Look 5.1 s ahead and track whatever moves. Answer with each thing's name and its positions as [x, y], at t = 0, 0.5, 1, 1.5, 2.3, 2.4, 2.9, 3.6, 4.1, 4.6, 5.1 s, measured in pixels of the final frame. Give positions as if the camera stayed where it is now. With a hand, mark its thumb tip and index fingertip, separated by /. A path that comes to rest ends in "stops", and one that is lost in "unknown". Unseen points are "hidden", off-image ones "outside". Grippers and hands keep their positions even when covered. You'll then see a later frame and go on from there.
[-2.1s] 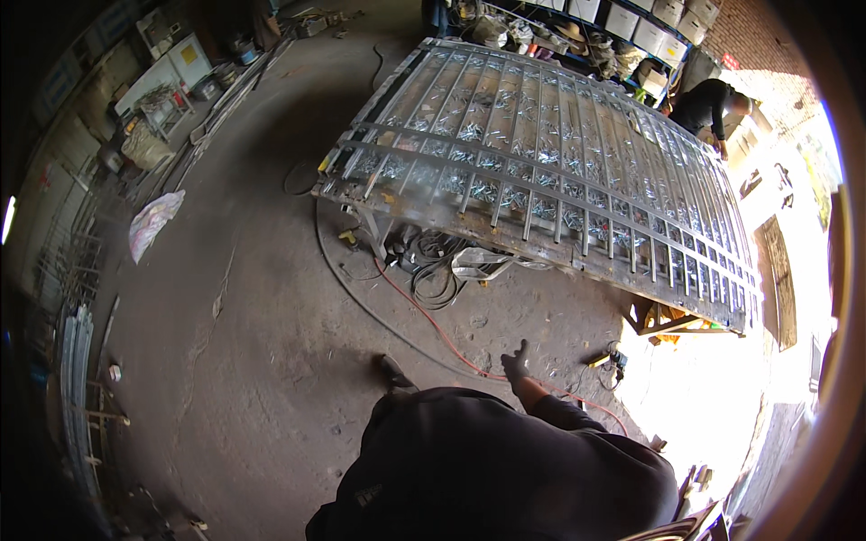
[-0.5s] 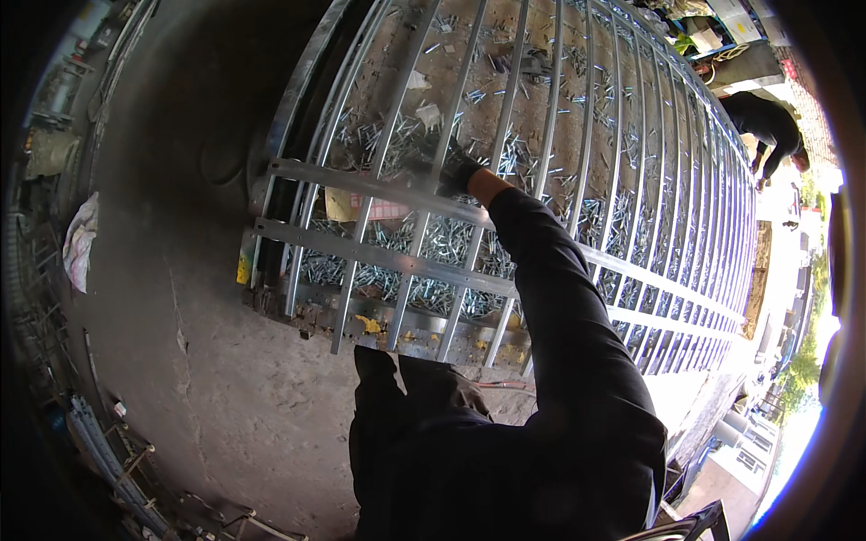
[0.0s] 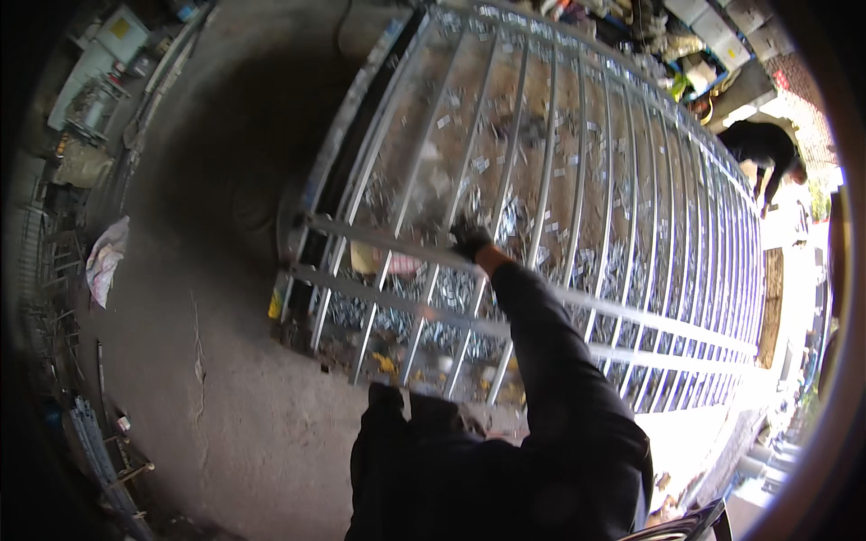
handful of silver rivets: [457, 233] [477, 216] [422, 287] [395, 302] [379, 296] [370, 299] [330, 315] hidden hidden hidden hidden
galvanized metal fence picket: [368, 162] [368, 162] [368, 162] [368, 162] [368, 162] [368, 162] [368, 162] [340, 267] [338, 267] [334, 301] [332, 306]
galvanized metal fence picket: [413, 176] [413, 176] [413, 176] [413, 176] [387, 260] [382, 264] [376, 271] stops
left hand: [330, 455]/[333, 455] [332, 375]/[329, 365] [415, 278]/[431, 272] [386, 276]/[402, 274] [375, 275]/[381, 280] [365, 284]/[372, 288] [332, 305]/[335, 306] [333, 324]/[331, 319] [332, 332]/[328, 333] [337, 322]/[333, 322] [338, 316]/[332, 310]
right hand: [451, 249]/[450, 227] [463, 224]/[466, 218] [415, 295]/[421, 285] [402, 294]/[400, 285] [418, 325]/[418, 321] [413, 324]/[414, 319] [368, 303]/[367, 301] [357, 295]/[358, 292] [348, 284]/[352, 281] [325, 270]/[329, 267] [323, 278]/[331, 270]

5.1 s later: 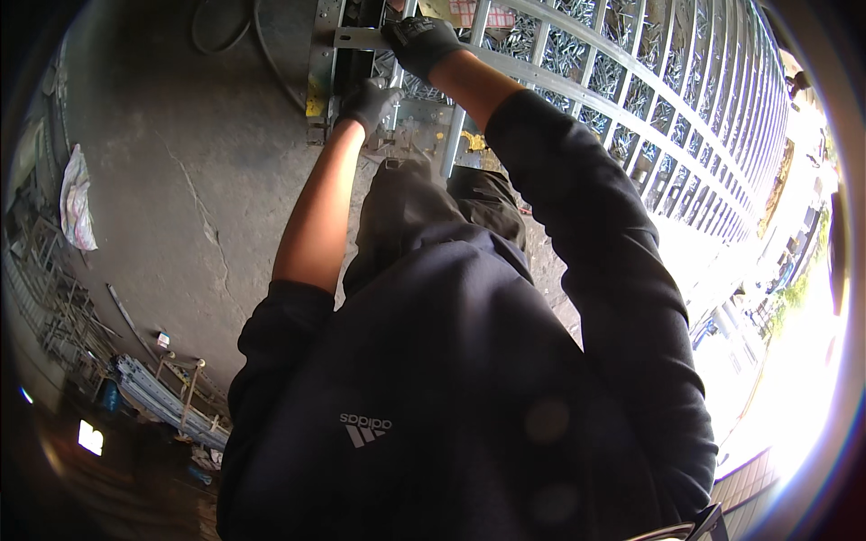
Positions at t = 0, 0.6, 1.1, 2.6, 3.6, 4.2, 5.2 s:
handful of silver rivets: hidden [354, 171] [343, 193] [442, 176] hidden hidden hidden
galvanized metal fence picket: [457, 122] [457, 122] [457, 122] [468, 100] [482, 77] [493, 64] [493, 64]
galvanized metal fence picket: [539, 51] [539, 51] [539, 51] [539, 51] [539, 51] [539, 51] [514, 97]
left hand: [402, 91]/[387, 86] [351, 144]/[364, 138] [340, 171]/[352, 177] [430, 160]/[440, 166] [461, 148]/[465, 136] [518, 151]/[510, 142] [503, 150]/[505, 152]
right hand: [386, 40]/[392, 31] [405, 73]/[413, 58] [405, 147]/[399, 135] [472, 55]/[471, 51] [475, 101]/[465, 84] [534, 120]/[527, 117] [525, 69]/[515, 64]

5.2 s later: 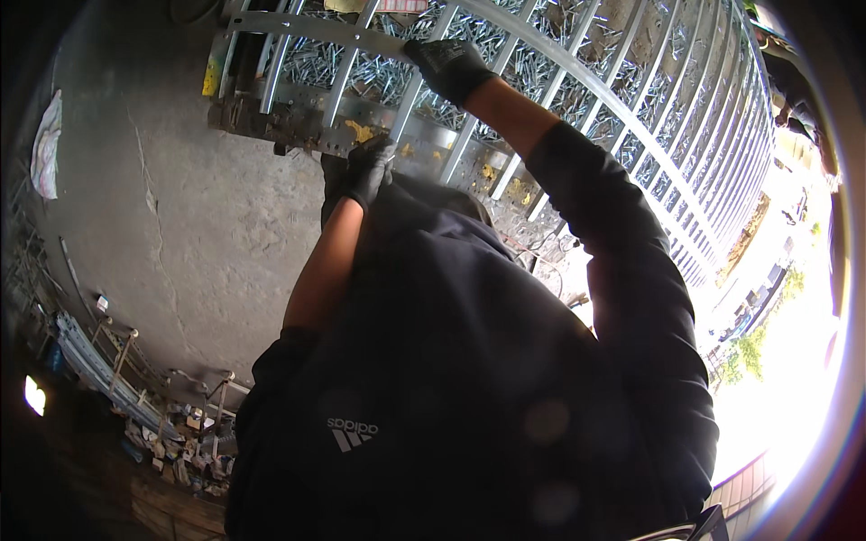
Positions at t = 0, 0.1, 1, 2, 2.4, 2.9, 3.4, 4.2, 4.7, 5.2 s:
handful of silver rivets: hidden hidden [436, 146] hidden hidden hidden hidden hidden [465, 182] hidden
galvanized metal fence picket: [413, 88] [412, 89] [427, 45] stops
galvanized metal fence picket: [499, 61] [499, 61] [499, 61] [468, 112] [469, 116] [499, 31] [495, 72] stops
left hand: [393, 145]/[396, 148] [392, 145]/[396, 145] [438, 128]/[444, 140] [441, 172]/[443, 175] [452, 155]/[453, 153] [440, 153]/[443, 151] [500, 150]/[512, 162] [539, 170]/[532, 178] [466, 169]/[469, 177] [475, 185]/[474, 194]
right hand: [422, 55]/[415, 50] [420, 54]/[417, 49] [455, 144]/[453, 145] [480, 87]/[481, 84] [486, 77]/[478, 79] [473, 79]/[470, 74] [500, 199]/[503, 175] [559, 170]/[553, 174] [546, 121]/[548, 121] [544, 121]/[545, 120]

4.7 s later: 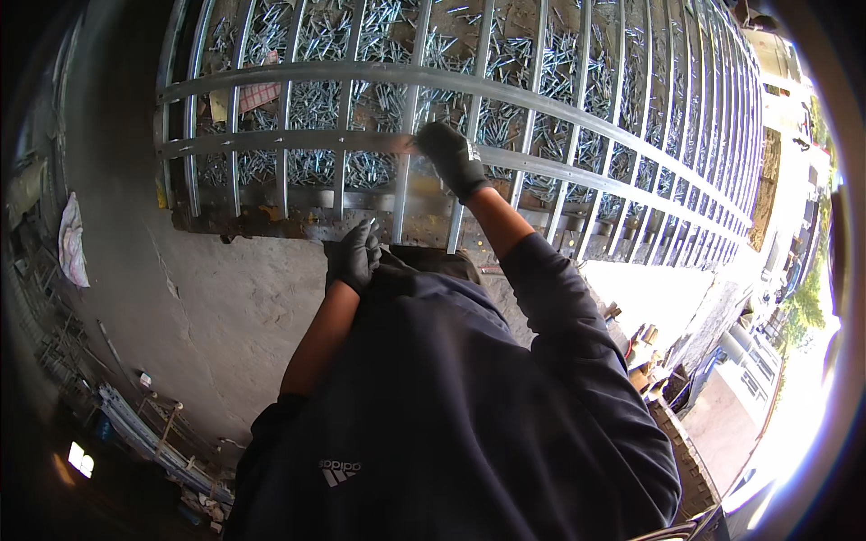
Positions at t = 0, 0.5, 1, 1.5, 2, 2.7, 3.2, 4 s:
galvanized metal fence picket: [410, 108] [410, 108] [414, 116] [411, 122] [397, 129] stops
galvanized metal fence picket: [475, 108] [475, 108] [475, 108] [475, 108] [475, 108] [457, 181] [459, 174] [449, 179]
left hand: [366, 221]/[376, 227] [386, 233]/[387, 241] [396, 213]/[402, 215] [380, 220]/[396, 219] [435, 221]/[439, 235] [448, 240]/[447, 245] [456, 210]/[451, 218] [447, 226]/[449, 230]
right hand: [425, 145]/[425, 145] [419, 147]/[422, 145] [409, 143]/[415, 142] [410, 160]/[416, 154] [469, 182]/[467, 182] [475, 157]/[474, 155] [463, 148]/[465, 143] [458, 137]/[469, 123]

